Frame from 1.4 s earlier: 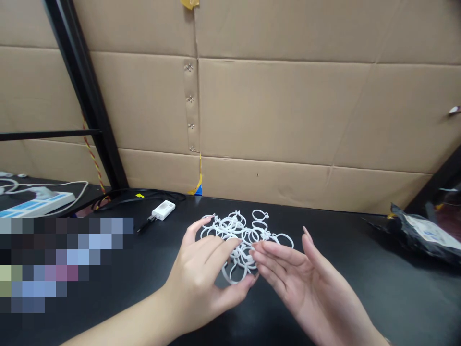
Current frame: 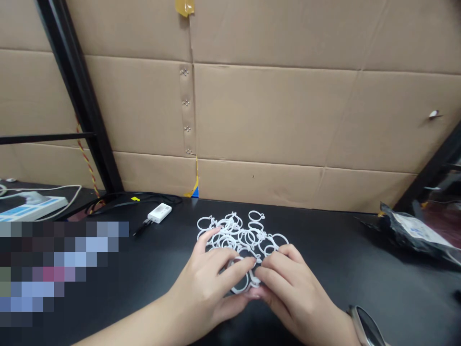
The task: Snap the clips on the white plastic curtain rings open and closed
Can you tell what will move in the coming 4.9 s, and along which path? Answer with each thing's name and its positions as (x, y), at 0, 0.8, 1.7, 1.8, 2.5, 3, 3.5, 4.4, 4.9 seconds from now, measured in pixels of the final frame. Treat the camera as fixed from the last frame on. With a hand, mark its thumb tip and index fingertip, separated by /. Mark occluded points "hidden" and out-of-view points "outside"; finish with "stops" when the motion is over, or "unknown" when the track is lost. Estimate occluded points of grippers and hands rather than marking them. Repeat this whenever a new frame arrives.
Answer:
white plastic curtain ring: (241, 273) (242, 274) (242, 280) (242, 279) (242, 274) (240, 275) (237, 268) (240, 279) (239, 283)
left hand: (252, 286)/(255, 263) (251, 286)/(258, 263) (254, 292)/(259, 270) (252, 292)/(261, 267) (251, 287)/(255, 288) (251, 288)/(255, 288) (248, 279)/(255, 276) (241, 271)/(253, 275) (244, 277)/(256, 280)
right hand: (259, 283)/(255, 286) (259, 286)/(263, 297) (258, 286)/(264, 299) (258, 285)/(265, 299) (262, 285)/(268, 303) (261, 294)/(272, 301) (268, 285)/(263, 287) (254, 321)/(261, 310) (232, 315)/(240, 310)

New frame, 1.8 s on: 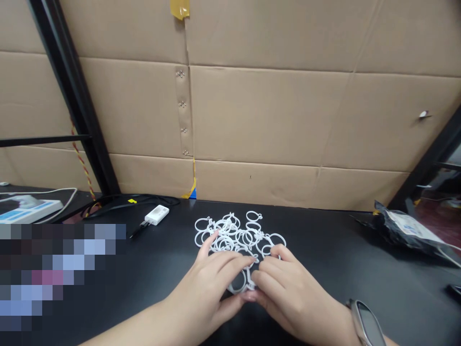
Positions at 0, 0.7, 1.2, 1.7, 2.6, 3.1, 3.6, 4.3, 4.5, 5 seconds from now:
white plastic curtain ring: (238, 279) (239, 274) (237, 274) (234, 268) (237, 279) (236, 282) (237, 287) (244, 265) (241, 267) (240, 270)
left hand: (249, 291)/(258, 266) (248, 287)/(251, 287) (248, 288)/(252, 287) (244, 279)/(252, 275) (237, 271)/(250, 275) (240, 277)/(252, 279) (239, 270)/(252, 273) (235, 267)/(247, 263) (229, 265)/(244, 264) (225, 268)/(243, 258)
right hand: (255, 285)/(262, 298) (258, 284)/(264, 302) (257, 293)/(268, 299) (264, 284)/(259, 286) (250, 319)/(258, 309) (229, 315)/(237, 309) (226, 305)/(237, 315) (247, 262)/(251, 280) (244, 265)/(247, 294) (242, 263)/(256, 295)

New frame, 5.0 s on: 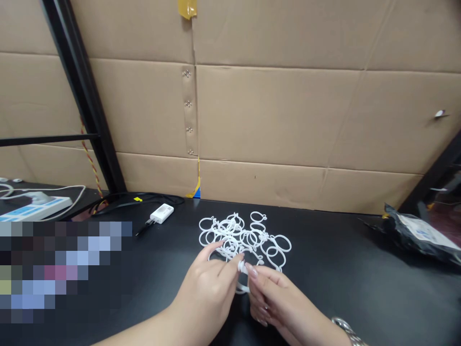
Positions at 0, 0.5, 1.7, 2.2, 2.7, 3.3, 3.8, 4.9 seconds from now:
white plastic curtain ring: (246, 272) (242, 272) (240, 282) (240, 276) (242, 279) (239, 283) (242, 281) (242, 269)
left hand: (230, 269)/(249, 259) (232, 267)/(247, 256) (229, 269)/(243, 278) (230, 265)/(244, 270) (234, 268)/(243, 273) (235, 275)/(244, 270) (236, 273)/(246, 271) (236, 267)/(244, 279)
right hand: (248, 264)/(262, 298) (250, 263)/(265, 299) (248, 281)/(256, 326) (252, 268)/(261, 307) (252, 267)/(263, 305) (249, 271)/(261, 311) (249, 271)/(260, 312) (250, 270)/(261, 304)

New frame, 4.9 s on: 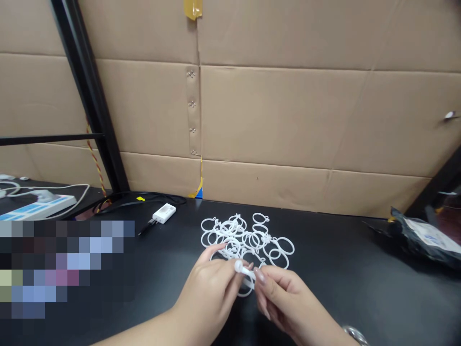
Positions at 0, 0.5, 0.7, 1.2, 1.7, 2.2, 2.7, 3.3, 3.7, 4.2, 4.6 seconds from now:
white plastic curtain ring: (247, 273) (302, 225) (303, 235) (304, 238) (306, 241) stops
white plastic curtain ring: (279, 259) (279, 259) (279, 259) (280, 260) (279, 277) (272, 262) (258, 266) (249, 287) (246, 277) (266, 255) (252, 277)
left hand: (239, 269)/(247, 282) (245, 276)/(253, 256) (243, 277)/(254, 260) (242, 276)/(255, 259) (243, 276)/(255, 259) (247, 275)/(252, 260) (250, 265)/(264, 274) (252, 259)/(265, 263) (244, 259)/(258, 247) (249, 262)/(254, 241) (244, 270)/(255, 273)
right hand: (254, 273)/(265, 308) (296, 225)/(303, 240) (299, 235)/(306, 244) (284, 250)/(282, 245) (275, 265)/(282, 266) (269, 254)/(270, 253) (271, 274)/(270, 289) (247, 315)/(249, 316) (266, 255)/(256, 256) (268, 267)/(268, 291) (255, 283)/(248, 323)

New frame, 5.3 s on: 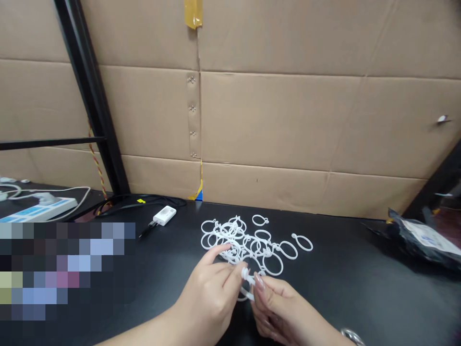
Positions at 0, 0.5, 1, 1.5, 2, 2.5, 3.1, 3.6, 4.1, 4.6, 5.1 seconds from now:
white plastic curtain ring: (250, 283) (250, 287) (251, 280) (251, 281) (307, 231) (322, 247) stops
white plastic curtain ring: (288, 250) (288, 250) (288, 250) (288, 250) (288, 250) (291, 250) (283, 241) (249, 280) (253, 284) (255, 283) (254, 289)
left hand: (237, 276)/(252, 276) (239, 285)/(254, 280) (237, 271)/(258, 261) (238, 274)/(257, 267) (244, 280)/(256, 252) (244, 280)/(257, 255) (244, 278)/(253, 252) (240, 271)/(240, 289) (242, 273)/(236, 295) (242, 284)/(252, 273) (241, 294)/(250, 283)
right hand: (254, 277)/(266, 310) (252, 281)/(267, 313) (257, 273)/(266, 310) (255, 272)/(270, 313) (301, 231)/(311, 244) (287, 258)/(292, 253) (283, 241)/(286, 248) (257, 291)/(257, 295) (258, 279)/(255, 309) (263, 276)/(282, 326) (257, 281)/(281, 326)

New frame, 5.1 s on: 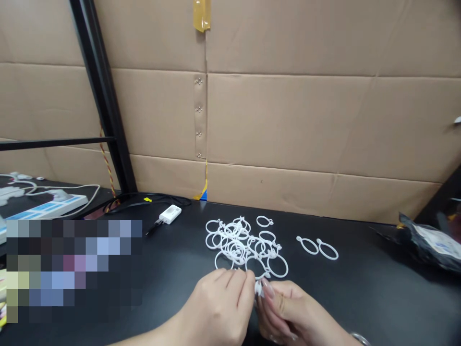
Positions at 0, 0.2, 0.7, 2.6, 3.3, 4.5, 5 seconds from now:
white plastic curtain ring: (261, 289) (260, 289) (259, 279) (252, 277) (261, 277) (259, 303) (259, 312)
left hand: (247, 294)/(255, 284) (250, 294)/(255, 280) (249, 275)/(254, 286) (248, 273)/(250, 287) (253, 268)/(262, 273) (267, 292)/(279, 277) (264, 293)/(281, 289)
right hand: (263, 282)/(287, 328) (262, 280)/(284, 328) (262, 272)/(265, 311) (264, 274)/(272, 307) (269, 280)/(260, 312) unknown

